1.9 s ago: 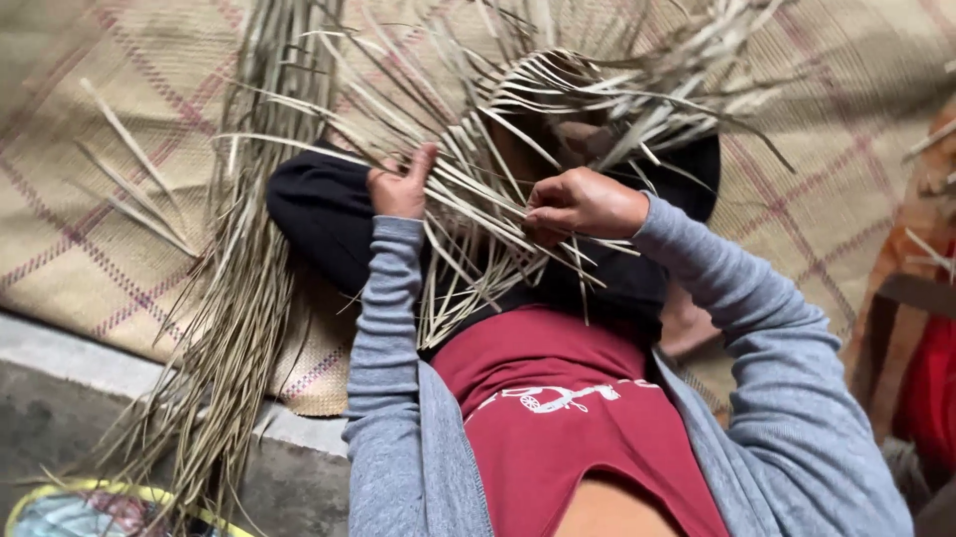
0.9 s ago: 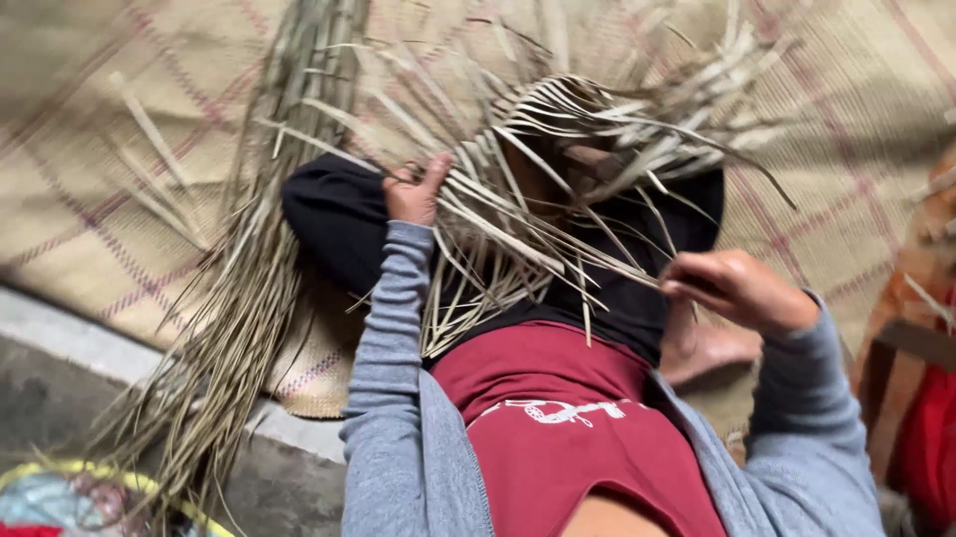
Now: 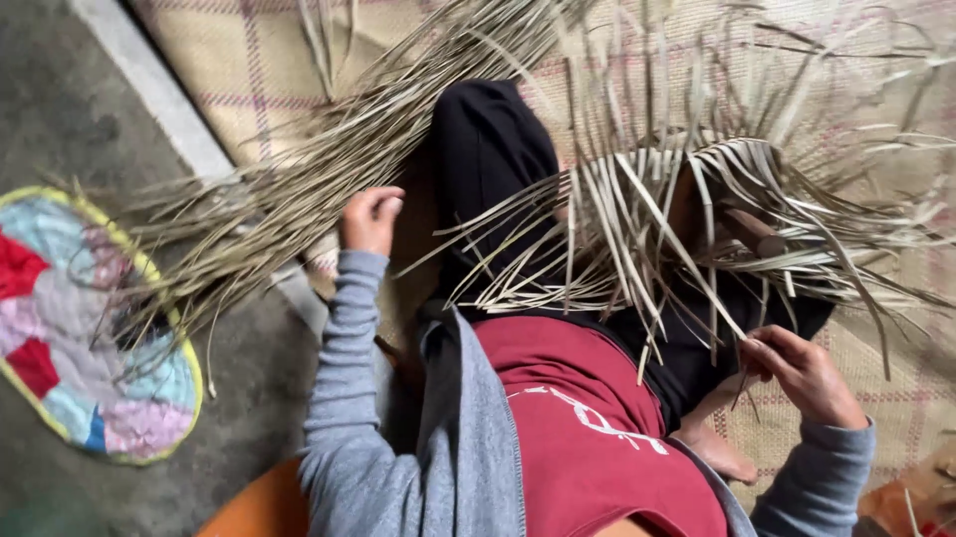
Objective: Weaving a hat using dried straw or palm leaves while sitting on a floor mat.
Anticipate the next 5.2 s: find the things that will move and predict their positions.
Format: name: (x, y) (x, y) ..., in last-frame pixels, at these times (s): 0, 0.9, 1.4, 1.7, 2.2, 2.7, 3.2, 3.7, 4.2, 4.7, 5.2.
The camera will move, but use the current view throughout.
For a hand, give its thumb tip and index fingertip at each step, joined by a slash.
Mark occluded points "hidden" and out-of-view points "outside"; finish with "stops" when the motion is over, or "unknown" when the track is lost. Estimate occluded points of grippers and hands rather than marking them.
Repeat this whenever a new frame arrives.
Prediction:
partly woven straw hat: (680, 194) (807, 194) (853, 208) (732, 188) (703, 182) (712, 175) (726, 173) (726, 173) (726, 173) (726, 173) (746, 154)
short straw piece: hidden hidden hidden hidden hidden hidden hidden (764, 358) (319, 68) (338, 69) (338, 69)
left hand: (399, 205)/(402, 196) (734, 319)/(725, 315) (724, 327)/(719, 323) (721, 353)/(707, 342) (700, 347)/(699, 342) (702, 367)/(703, 358) (696, 363)/(700, 353) (683, 342)/(713, 339) (321, 98)/(321, 83) (456, 108)/(460, 109) (607, 168)/(605, 182)
right hand: (752, 345)/(740, 352) (831, 351)/(840, 342) (811, 349)/(801, 338) (722, 376)/(714, 358) (714, 381)/(714, 370) (714, 382)/(716, 372) (784, 357)/(779, 350) (807, 372)/(827, 351) (777, 280)/(784, 268) (723, 226)/(717, 219) (630, 229)/(685, 160)

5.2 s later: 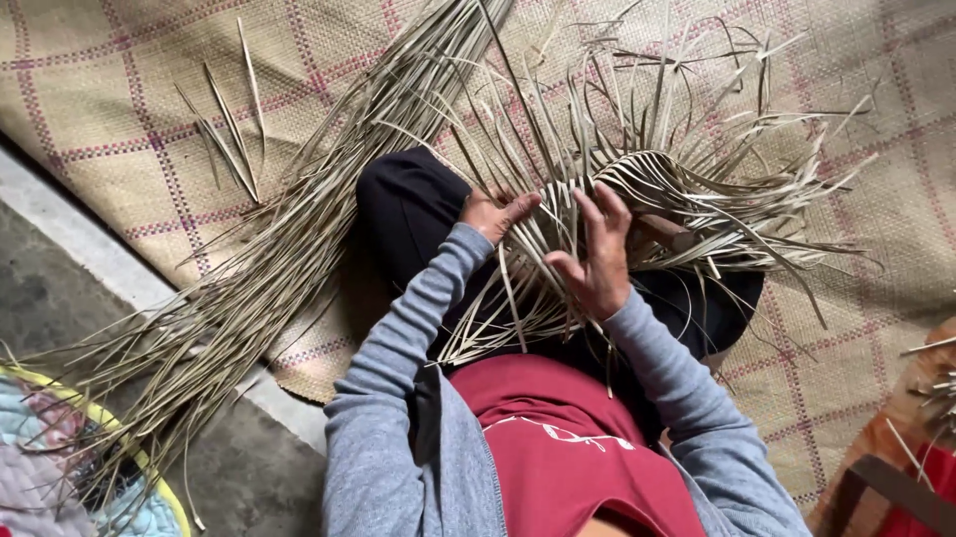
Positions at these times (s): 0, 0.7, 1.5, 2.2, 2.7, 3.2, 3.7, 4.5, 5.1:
partly woven straw hat: (600, 201) (607, 200) (616, 201) (610, 215) (583, 218) (564, 220) (556, 218) (542, 213) (546, 213)
left hand: (515, 200)/(518, 211) (541, 199)/(519, 205) (542, 247)/(528, 236) (543, 224)/(533, 226) (499, 209)/(502, 225) (522, 226)/(512, 221) (527, 219)/(514, 218) (473, 244)/(476, 232) (481, 238)/(482, 229)
right hand: (540, 264)/(575, 188) (656, 259)/(688, 231) (655, 236)/(668, 224) (657, 229)/(670, 219) (597, 260)/(635, 207) (597, 249)/(586, 222) (516, 286)/(562, 198) (520, 285)/(561, 202) (527, 281)/(559, 203)

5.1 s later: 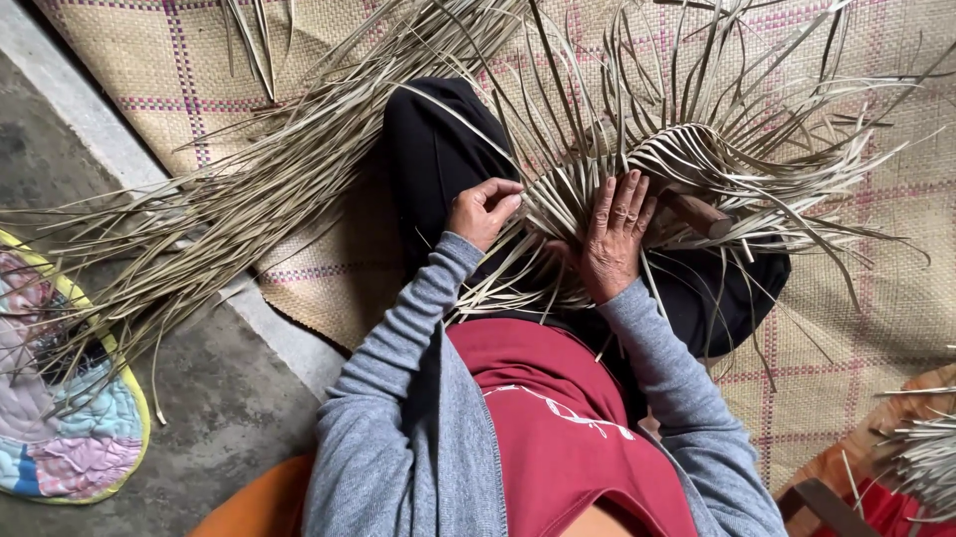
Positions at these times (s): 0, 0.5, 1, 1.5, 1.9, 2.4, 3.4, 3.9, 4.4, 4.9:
left hand: (519, 200)/(522, 190) (513, 196)/(518, 187) (513, 195)/(519, 186) (511, 195)/(516, 186) (517, 205)/(523, 187) (514, 207)/(523, 189) (514, 193)/(517, 181) (509, 188)/(514, 184) (483, 167)/(499, 159) (507, 200)/(516, 191)
right hand: (553, 254)/(610, 178) (549, 244)/(608, 179) (557, 235)/(610, 177) (558, 240)/(608, 182) (581, 291)/(612, 220) (601, 228)/(594, 196) (546, 212)/(534, 199) (523, 196)/(520, 196) (489, 205)/(500, 202) (529, 171)/(529, 157)

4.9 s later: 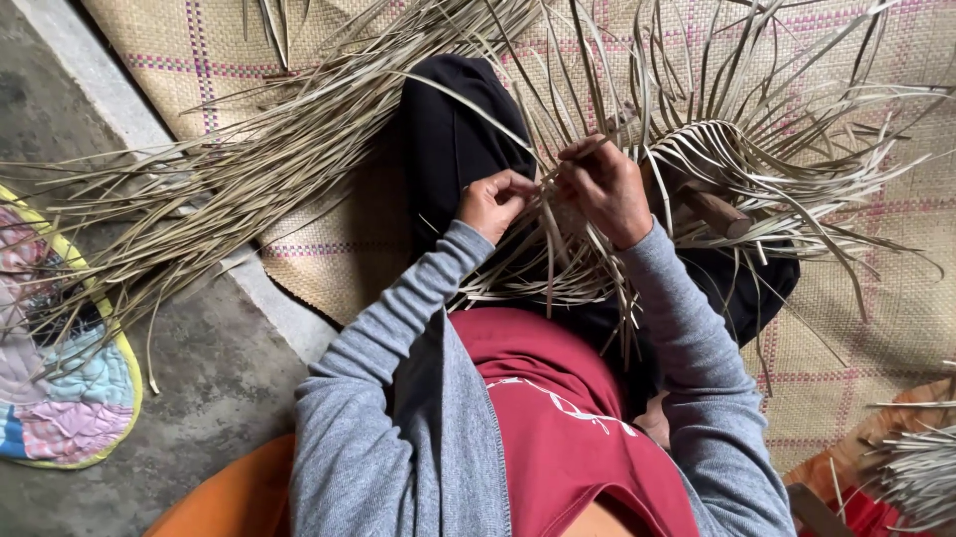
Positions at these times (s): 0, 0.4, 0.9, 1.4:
left hand: (529, 198)/(539, 190) (528, 174)/(533, 168) (530, 199)/(539, 189) (535, 195)/(542, 188)
right hand: (559, 170)/(561, 157) (553, 218)/(557, 210) (538, 197)/(542, 176) (548, 201)/(553, 198)

